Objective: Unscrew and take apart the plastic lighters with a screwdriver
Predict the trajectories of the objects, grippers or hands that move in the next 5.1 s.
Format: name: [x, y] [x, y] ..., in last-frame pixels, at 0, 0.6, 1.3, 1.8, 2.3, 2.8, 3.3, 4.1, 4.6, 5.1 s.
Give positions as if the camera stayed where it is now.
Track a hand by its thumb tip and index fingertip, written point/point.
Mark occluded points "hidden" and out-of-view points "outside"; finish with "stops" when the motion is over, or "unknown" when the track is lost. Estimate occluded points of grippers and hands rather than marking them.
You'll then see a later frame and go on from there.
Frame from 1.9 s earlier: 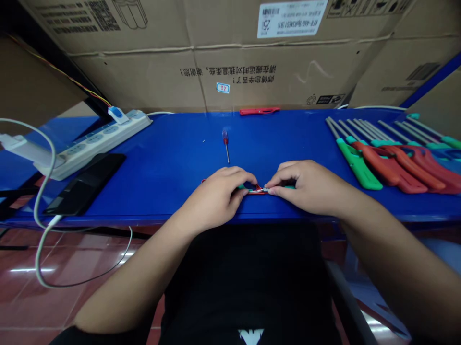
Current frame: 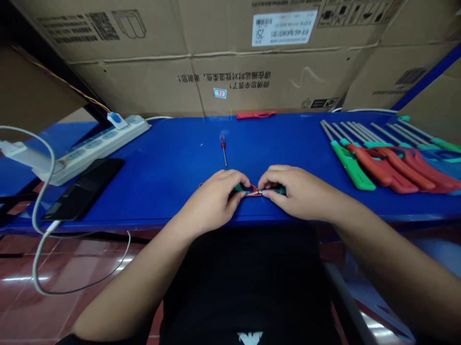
red long-nozzle lighter body: [251, 192] [244, 192] [240, 191] [239, 191] [238, 194] [236, 194] [233, 195] [229, 196] [220, 198] [218, 200]
left hand: [242, 192]/[251, 190] [239, 194]/[248, 192] [228, 199]/[235, 197] [228, 198]/[235, 199] [227, 204]/[240, 204] [227, 202]/[236, 205] [221, 204]/[225, 196] [215, 200]/[222, 199] [216, 204]/[218, 201] [214, 205]/[217, 203]
right hand: [266, 191]/[259, 192] [257, 195]/[255, 198] [257, 194]/[253, 198] [256, 196]/[248, 198] [258, 198]/[249, 202] [245, 204]/[240, 206] [245, 203]/[241, 204] [241, 201]/[237, 203] [229, 195]/[227, 199] [229, 200]/[230, 204]

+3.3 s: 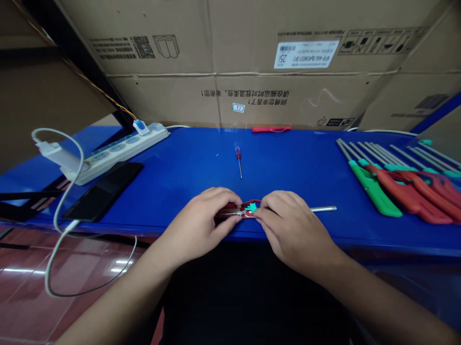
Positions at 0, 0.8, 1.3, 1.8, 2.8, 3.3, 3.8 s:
red long-nozzle lighter body: [250, 209] [246, 210] [237, 212] [234, 213] [244, 209] [240, 211] [237, 212]
left hand: [238, 218]/[243, 209] [232, 213]/[238, 212] [233, 218]/[235, 214] [230, 218]/[233, 216] [233, 215]/[238, 212] stops
right hand: [262, 219]/[256, 219] [259, 217]/[254, 218] [247, 209]/[243, 212] [246, 214]/[246, 218] [251, 199]/[245, 199] [247, 208]/[247, 208] [243, 208]/[248, 211]

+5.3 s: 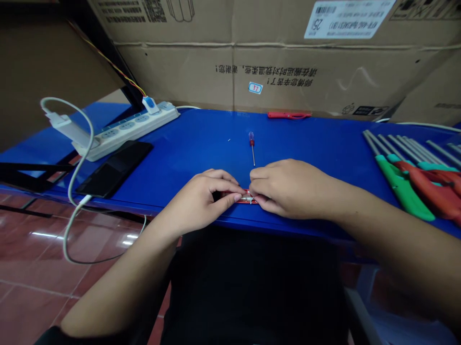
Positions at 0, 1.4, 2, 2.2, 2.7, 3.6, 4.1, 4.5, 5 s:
red long-nozzle lighter body: [246, 197] [262, 197] [260, 197] [259, 197] [268, 199] [274, 203] [277, 200] [275, 201] [274, 202]
red lighter casing half: [289, 115] [289, 115] [289, 115] [289, 115] [288, 113] [255, 189] [258, 195] stops
left hand: [242, 198]/[248, 198] [241, 196]/[245, 194] [243, 202]/[252, 195] [243, 202]/[252, 193] [248, 114]/[247, 116] [256, 209]/[252, 188] [253, 212]/[253, 187] [259, 209]/[261, 190] [254, 209]/[258, 191]
right hand: [258, 197]/[261, 198] [285, 188]/[281, 194] [274, 207]/[264, 201] [273, 207]/[263, 203] [302, 121]/[299, 115] [283, 190]/[276, 177] [301, 210]/[293, 196] [305, 209]/[295, 206] [294, 212]/[289, 206]

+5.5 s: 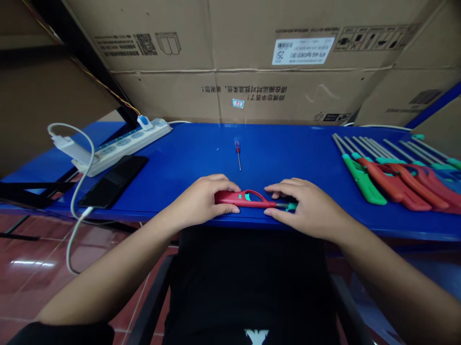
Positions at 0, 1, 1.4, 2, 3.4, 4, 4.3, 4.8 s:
red lighter casing half: [241, 198] [240, 204] [239, 209] [237, 202] [241, 197] [240, 198] [240, 199] [238, 196]
left hand: [240, 210]/[242, 194] [235, 210]/[241, 197] [230, 218]/[239, 200] [229, 212]/[233, 204] [226, 198]/[227, 198] [225, 197]/[226, 200] [227, 198]/[231, 197] [228, 199]/[231, 188]
right hand: [266, 210]/[262, 193] [270, 208]/[267, 197] [276, 213]/[268, 206] [280, 204]/[276, 203] [266, 198]/[262, 198] [264, 194]/[263, 200] [259, 195]/[254, 191] [264, 191]/[255, 182]

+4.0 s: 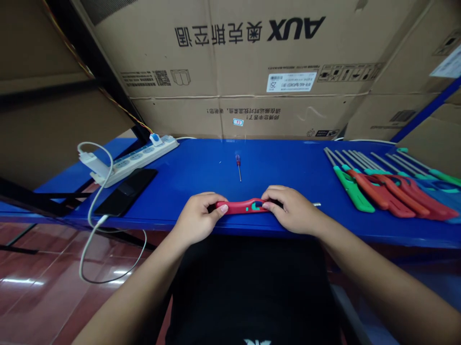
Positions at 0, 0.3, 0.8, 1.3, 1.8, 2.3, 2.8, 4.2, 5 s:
left hand: [228, 205]/[229, 208] [230, 206]/[233, 205] [231, 206]/[233, 197] [230, 211]/[232, 198] [227, 195]/[229, 197] [238, 216]/[239, 204] [236, 211]/[236, 209] [230, 215]/[240, 202] [219, 161]/[222, 158]
right hand: [263, 202]/[262, 208] [259, 203]/[254, 199] [262, 199]/[255, 192] [279, 207]/[273, 199] [281, 197]/[273, 197] [255, 210]/[251, 206] [256, 210]/[253, 207] [246, 211]/[240, 206] [245, 215]/[240, 205]

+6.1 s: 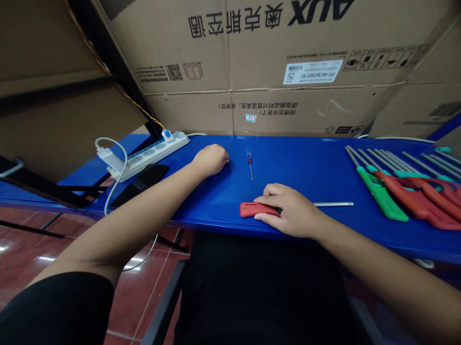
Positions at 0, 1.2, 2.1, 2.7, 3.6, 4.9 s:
red long-nozzle lighter body: [265, 210] [264, 210] [261, 211] [239, 234] [241, 205] [254, 205]
red lighter casing half: [258, 209] [259, 209] [257, 210] [234, 238] [245, 207] [257, 205]
small red and purple screwdriver: [250, 164] [250, 164] [250, 164] [250, 164] [250, 164] [268, 177]
tiny silver screw: [228, 160] hidden hidden [222, 246] hidden hidden
left hand: [225, 160]/[225, 164] [243, 206]/[246, 213] [238, 213]/[246, 210] [264, 205]/[271, 149] [232, 202]/[256, 196] [258, 208]/[263, 199]
right hand: [257, 216]/[250, 204] [258, 215]/[252, 206] [256, 218]/[253, 210] [253, 246]/[234, 218] [266, 158]/[260, 154] [273, 174]/[260, 158]

